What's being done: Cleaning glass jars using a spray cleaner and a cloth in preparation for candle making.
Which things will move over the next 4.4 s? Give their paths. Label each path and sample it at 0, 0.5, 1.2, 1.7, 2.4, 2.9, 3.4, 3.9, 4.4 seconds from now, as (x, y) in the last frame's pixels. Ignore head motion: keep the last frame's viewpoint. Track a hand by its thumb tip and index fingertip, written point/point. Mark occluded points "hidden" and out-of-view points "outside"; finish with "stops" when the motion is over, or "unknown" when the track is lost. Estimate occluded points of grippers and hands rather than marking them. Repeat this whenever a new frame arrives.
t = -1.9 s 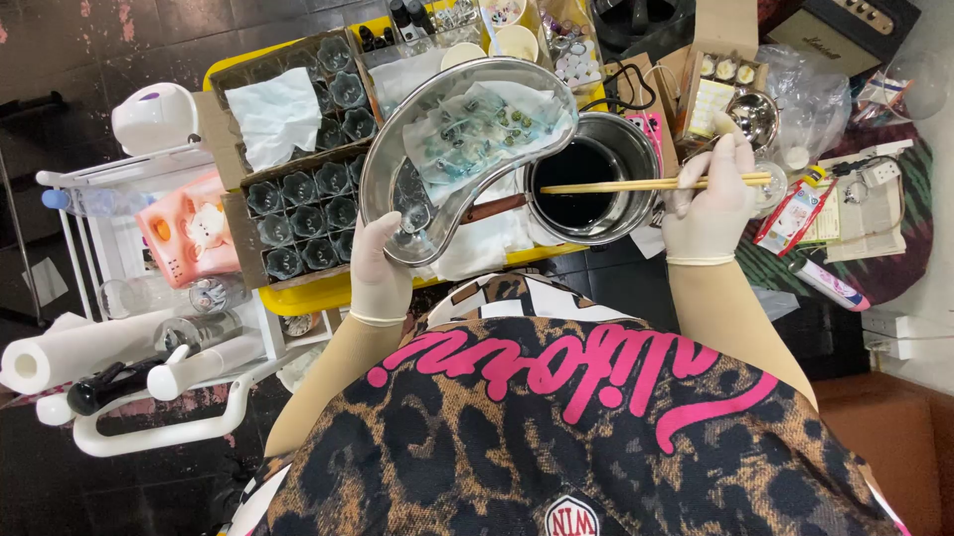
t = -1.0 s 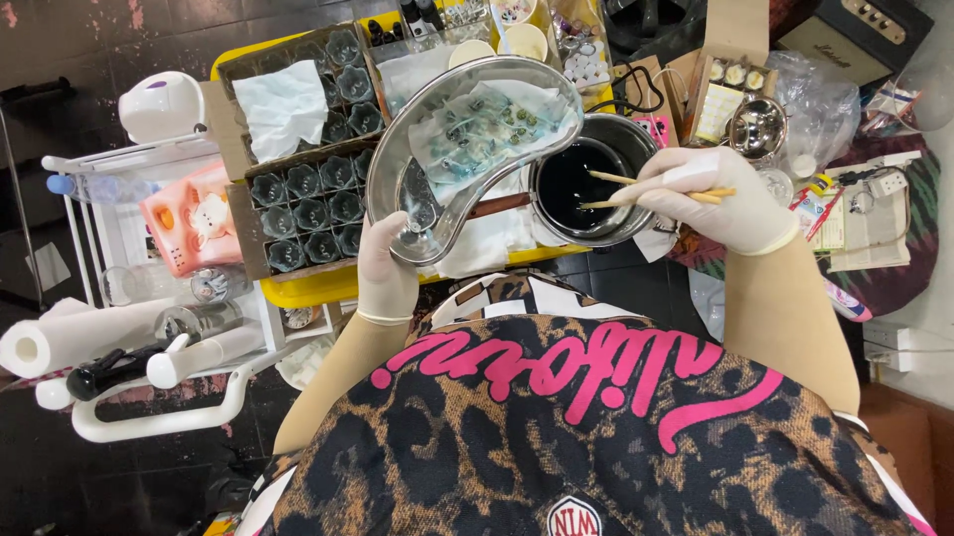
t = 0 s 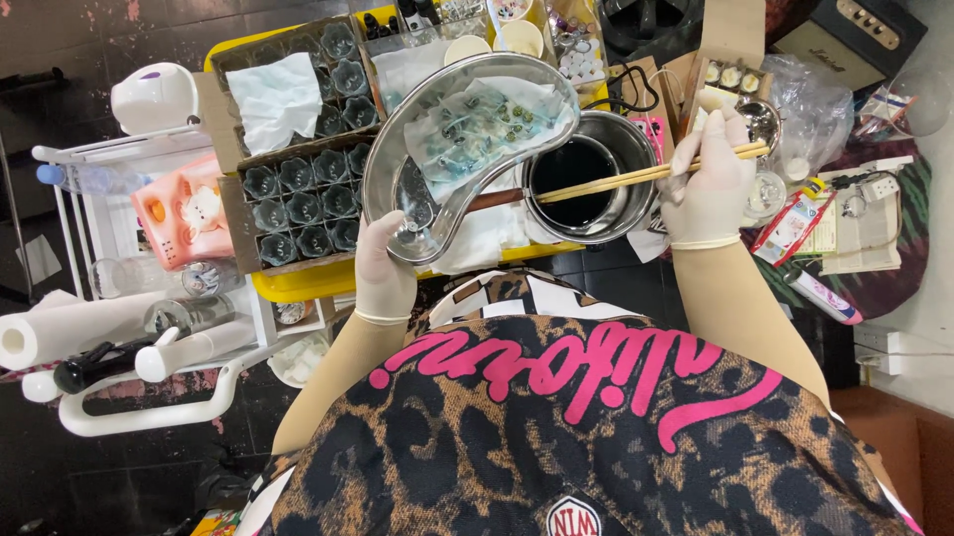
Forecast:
steel kidney-shaped tray: (456, 144) (451, 142) (455, 134) (463, 144) (370, 126) (359, 139) (348, 132) (332, 131) (237, 177)
pair of wooden chopsticks: (653, 173) (684, 165) (730, 148) (759, 160) (711, 150) (175, 193) (194, 198) (212, 210) (174, 247)
left hand: (394, 215)/(395, 173) (390, 217)/(393, 176) (399, 222)/(397, 184) (403, 225)/(402, 183) (324, 201)/(330, 164) (328, 208)/(341, 174) (319, 239)/(335, 217) (326, 234)/(344, 218) (261, 256)/(281, 229)
right hand: (722, 116)/(708, 98) (755, 110)/(722, 102) (819, 125)/(740, 139) (860, 138)/(783, 155) (805, 138)/(748, 149) (387, 289)/(403, 251) (326, 263)/(318, 254) (357, 284)/(323, 254) (356, 305)/(313, 261)

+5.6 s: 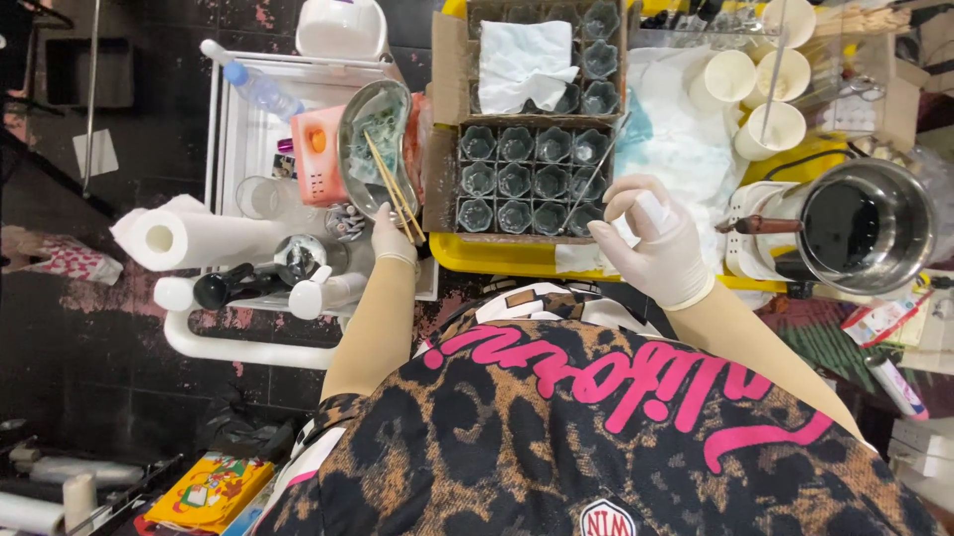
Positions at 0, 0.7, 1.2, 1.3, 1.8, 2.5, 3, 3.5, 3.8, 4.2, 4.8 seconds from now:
pair of wooden chopsticks: (394, 188) (389, 175) (381, 158) stops
white cleaning cloth: (525, 65) (525, 65) (525, 65) (525, 65) (483, 42) outside (629, 205) (648, 229) (639, 237) (643, 229) (628, 225)
small melting pot with wooden handle: (842, 226) (842, 226) (842, 226) (842, 226) (842, 226) (842, 226) (842, 226) (842, 226) (842, 226) (830, 200) (829, 188)
left hand: (384, 202)/(398, 202) (386, 201)/(391, 204) (519, 166)/(525, 148) (578, 179)/(588, 163) (462, 13)/outside outside (588, 163)/(580, 155) (686, 226)/(703, 157) (679, 222)/(676, 162) (669, 176)/(668, 159) (712, 97)/(717, 82)
right hand: (594, 225)/(612, 216) (622, 212)/(640, 209) (758, 237)/(750, 245) (790, 249)/(774, 254) (824, 274)/(796, 281) (743, 244)/(777, 239) (608, 271)/(614, 171) (641, 247)/(634, 228) (632, 240)/(627, 231) (634, 238)/(628, 223) (627, 242)/(616, 226)

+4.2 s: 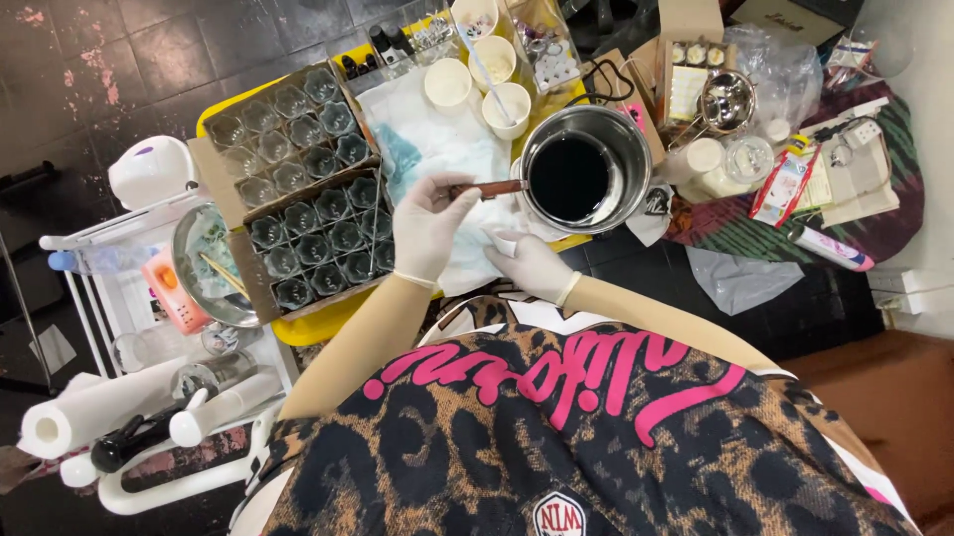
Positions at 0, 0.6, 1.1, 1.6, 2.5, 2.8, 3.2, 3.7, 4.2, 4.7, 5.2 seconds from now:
white cleaning cloth: (480, 246) (467, 247) (465, 247) (462, 249) (438, 256) (449, 250) (457, 257) (406, 258) (383, 313) (324, 359) (235, 401)
small melting pot with wooden handle: (568, 177) (580, 160) (574, 161) (568, 161) (563, 205) stops
left hand: (474, 193)/(468, 178) (479, 110)/(478, 96) (500, 71)/(503, 60) (505, 68)/(505, 40) (421, 249)/(414, 231) (332, 147)/(307, 135) (258, 157)/(230, 146) (305, 184)/(305, 171) (367, 299)/(383, 288) (322, 368)/(349, 353) (189, 414)/(225, 362)
right hand: (484, 253)/(479, 240) (480, 260)/(473, 246) (481, 256)/(472, 242) (476, 259)/(474, 254) (455, 242)/(441, 238) (486, 248)/(474, 234) (500, 264)/(482, 244) (441, 239)/(425, 218) (393, 317)/(359, 268) (354, 360)/(319, 351) (314, 428)/(296, 431)

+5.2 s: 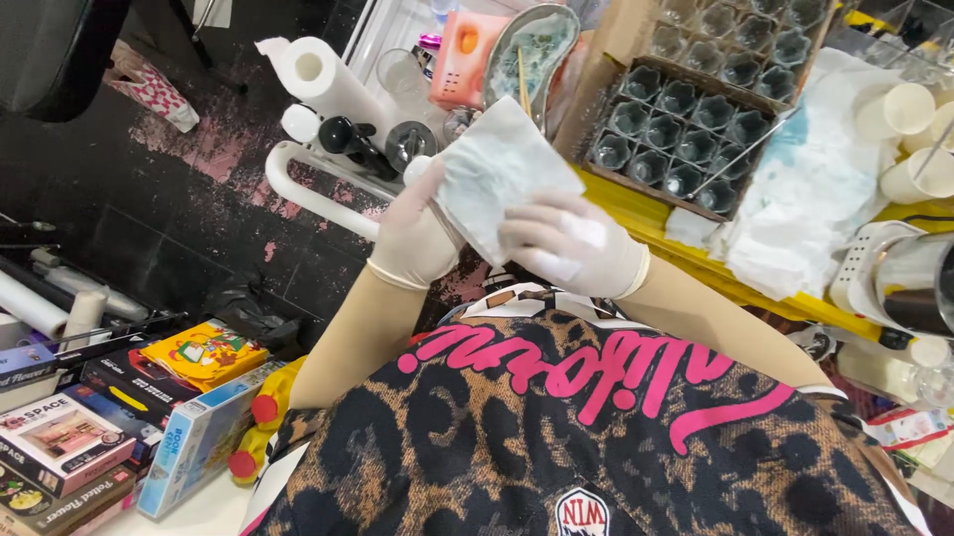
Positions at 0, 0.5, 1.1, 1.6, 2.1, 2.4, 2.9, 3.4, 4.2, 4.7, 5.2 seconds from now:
white cleaning cloth: (504, 176) (378, 180) (353, 212) (481, 119) (590, 127) (578, 127) (568, 130) (568, 125) (678, 87) (653, 60) (423, 121)
white spray bottle: (420, 173) (445, 170) (463, 167) (572, 194) (628, 198) (620, 199) (605, 200) (619, 189) (818, 177) (844, 179) (530, 157)
left hand: (439, 155)/(491, 136) (307, 162)/(349, 134) (326, 221)/(342, 193) (455, 125)/(495, 89) (552, 118)/(590, 100) (550, 116)/(586, 98) (536, 117)/(572, 92) (531, 106)/(576, 84) (631, 56)/(683, 54) (594, 29)/(646, 10) (342, 112)/(393, 68)
right hand: (521, 250)/(521, 242) (473, 217)/(492, 163) (441, 181)/(472, 128) (535, 223)/(541, 167) (588, 224)/(602, 191) (584, 226)/(595, 194) (571, 231)/(577, 201) (574, 222)/(581, 194) (723, 170)/(769, 109) (729, 189)/(764, 141) (493, 205)/(499, 147)

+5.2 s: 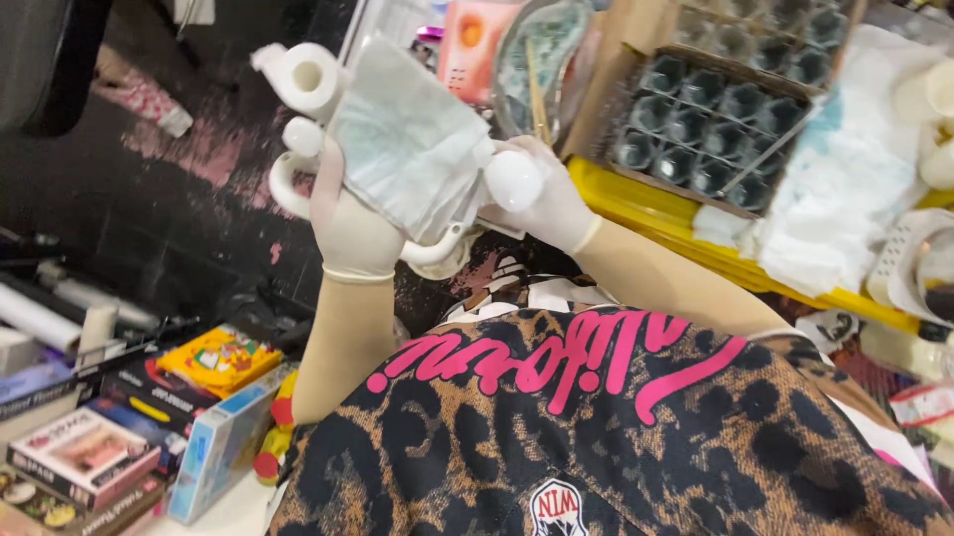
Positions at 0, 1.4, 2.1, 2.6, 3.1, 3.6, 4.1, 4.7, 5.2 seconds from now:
white cleaning cloth: (405, 141) (507, 175) (687, 189) (676, 210) (658, 207) (694, 181) (702, 141) (735, 182) (699, 223)
white spray bottle: (511, 180) (399, 187) stops
small faceted glass jar: hidden hidden outside outside outside outside (668, 121) (739, 165) (756, 196)
left hand: (322, 138)/(373, 89) (436, 147)/(491, 124) (592, 63)/(591, 47) outside outside outside (666, 157)/(659, 116) (719, 203)/(719, 153) (712, 224)/(743, 170)
right hand: (484, 219)/(488, 160) (551, 132)/(531, 119) (684, 226)/(684, 189) (683, 245)/(681, 204) (649, 250)/(659, 205) (687, 199)/(689, 164) (695, 176)/(748, 124) (782, 169)/(744, 142) (817, 168)/(741, 139)

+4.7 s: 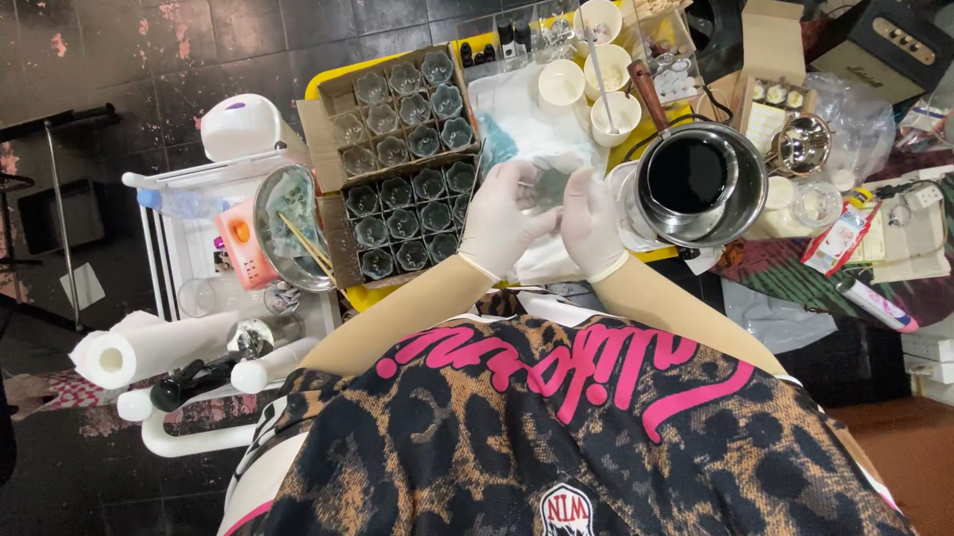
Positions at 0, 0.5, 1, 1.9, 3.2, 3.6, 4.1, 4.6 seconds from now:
white cleaning cloth: (559, 194) (561, 234) (560, 241) (521, 210) (515, 223) (534, 227) (557, 219) (565, 233)
small faceted glass jar: (543, 188) (558, 209) (551, 218) hidden (490, 217) (515, 219) (328, 126) (354, 104)
left hand: (562, 213)/(538, 177) (562, 235)/(553, 186) (566, 246)/(558, 187) (480, 175)/(529, 179) (523, 236)/(506, 179) (508, 228)/(514, 192) (351, 125)/(288, 85) (376, 115)/(319, 67)
right hand: (578, 170)/(549, 160) (609, 151)/(548, 158) (594, 146)/(527, 177) (536, 252)/(509, 227) (529, 247)/(510, 206) (552, 218)/(533, 197) (591, 200)/(559, 187) (588, 245)/(583, 225)

